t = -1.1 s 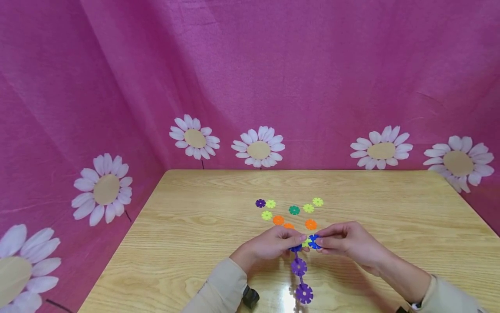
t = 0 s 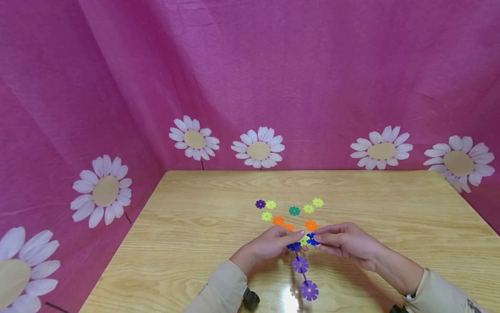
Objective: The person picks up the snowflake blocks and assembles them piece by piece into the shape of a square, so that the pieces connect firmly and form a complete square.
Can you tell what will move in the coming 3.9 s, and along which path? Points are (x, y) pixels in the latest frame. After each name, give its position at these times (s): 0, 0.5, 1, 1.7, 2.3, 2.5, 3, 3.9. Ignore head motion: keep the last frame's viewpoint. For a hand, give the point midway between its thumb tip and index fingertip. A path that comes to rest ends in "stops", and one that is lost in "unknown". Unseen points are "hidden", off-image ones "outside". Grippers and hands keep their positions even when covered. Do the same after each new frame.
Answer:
blue snowflake block: (312, 239) (311, 241) (310, 244) (307, 240) (303, 239) stops
right hand: (314, 233) (313, 234) (311, 235) (313, 229) (319, 224) (316, 223) (312, 223) (314, 219)

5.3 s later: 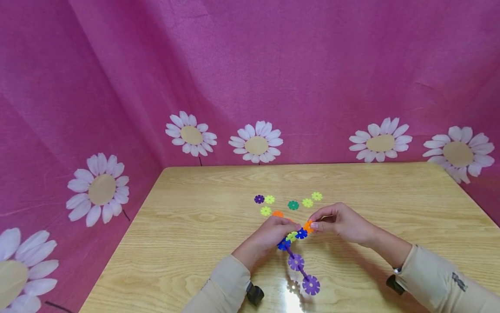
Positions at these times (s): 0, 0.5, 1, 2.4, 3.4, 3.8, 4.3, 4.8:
chain of purple, blue and yellow snowflake blocks: (290, 251) (286, 251) (285, 253) (289, 261) (285, 262) (287, 260) (286, 257) (285, 256)
blue snowflake block: (302, 233) (300, 235) (299, 237) (300, 241) (297, 242) (297, 240) (295, 236) (294, 235)
right hand: (311, 223) (310, 225) (309, 228) (308, 229) (322, 205) (321, 193) stops

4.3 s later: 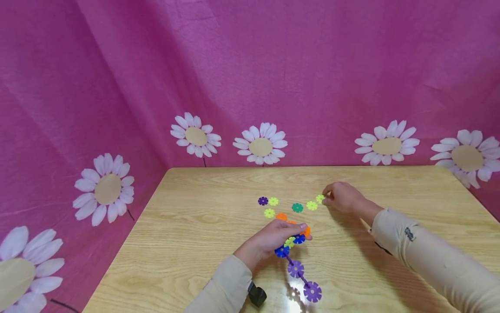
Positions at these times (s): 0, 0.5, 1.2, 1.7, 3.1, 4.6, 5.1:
yellow snowflake block: (320, 199) (322, 198) (315, 205) (316, 213) (313, 223) (307, 220) (309, 219)
right hand: (322, 197) (322, 197) (320, 202) (318, 207) (314, 217) (312, 215) (310, 215)

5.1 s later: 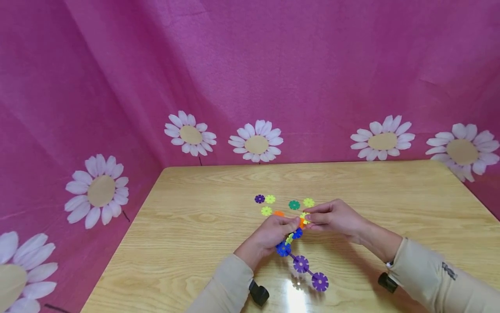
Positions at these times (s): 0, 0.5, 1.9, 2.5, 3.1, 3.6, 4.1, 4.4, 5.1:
chain of purple, blue and yellow snowflake blocks: (292, 256) (309, 269) (312, 262) (310, 257) (310, 256) (307, 258) (305, 258) (301, 260) (297, 258)
orange snowflake block: (302, 224) (303, 231) (294, 229) (292, 226) stops
yellow snowflake block: (309, 203) (309, 203) (309, 203) (309, 204) (311, 214) (310, 218) (306, 215) stops
right hand: (307, 212) (304, 218) (311, 195) (311, 200) (314, 213) (313, 218) (309, 217) (307, 217) (304, 217)

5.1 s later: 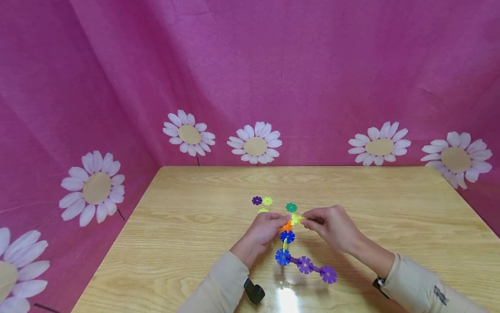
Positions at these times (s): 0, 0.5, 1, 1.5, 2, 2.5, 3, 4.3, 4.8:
chain of purple, blue and yellow snowflake blocks: (294, 260) (300, 265) (327, 271) (314, 276) (316, 270) (313, 268) (310, 263) stops
blue snowflake block: (287, 237) (293, 240) (305, 250) (296, 252) (296, 248) (294, 246) stops
orange snowflake block: (287, 227) (291, 229) (300, 240) (292, 241) (293, 237) (291, 235) (288, 232) stops
yellow snowflake block: (294, 219) (297, 222) (295, 234) (291, 234) (291, 231) (289, 229) stops
yellow snowflake block: (300, 218) (302, 221) (301, 229) (300, 228) (300, 225) (298, 223) (295, 221) stops
green snowflake block: (291, 208) (291, 208) (291, 208) (291, 208) (291, 208) (292, 207) (299, 210) (306, 218) (305, 219)
left hand: (293, 217) (296, 217) (307, 222) (304, 221) (303, 220) (300, 219) stops
right hand: (301, 220) (306, 220) (303, 223) (307, 213) (300, 204) (295, 205) (300, 206) (308, 213) (308, 214)

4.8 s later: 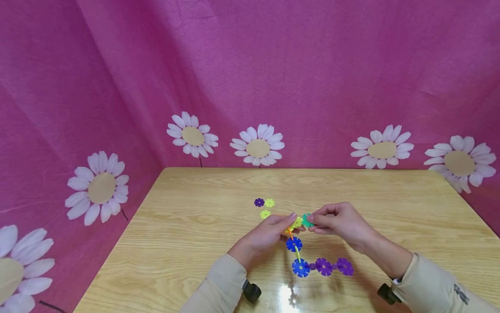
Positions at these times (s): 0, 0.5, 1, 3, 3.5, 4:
yellow snowflake block: (290, 229) (290, 231) (290, 232) hidden (278, 234) (278, 235)
yellow snowflake block: (297, 222) (297, 223) (298, 225) hidden (284, 227) (284, 226)
green snowflake block: (307, 221) (306, 220) (306, 222) hidden (292, 222) (291, 221)
right hand: (310, 216) (308, 217) (308, 218) (289, 226) (297, 221) (302, 216)

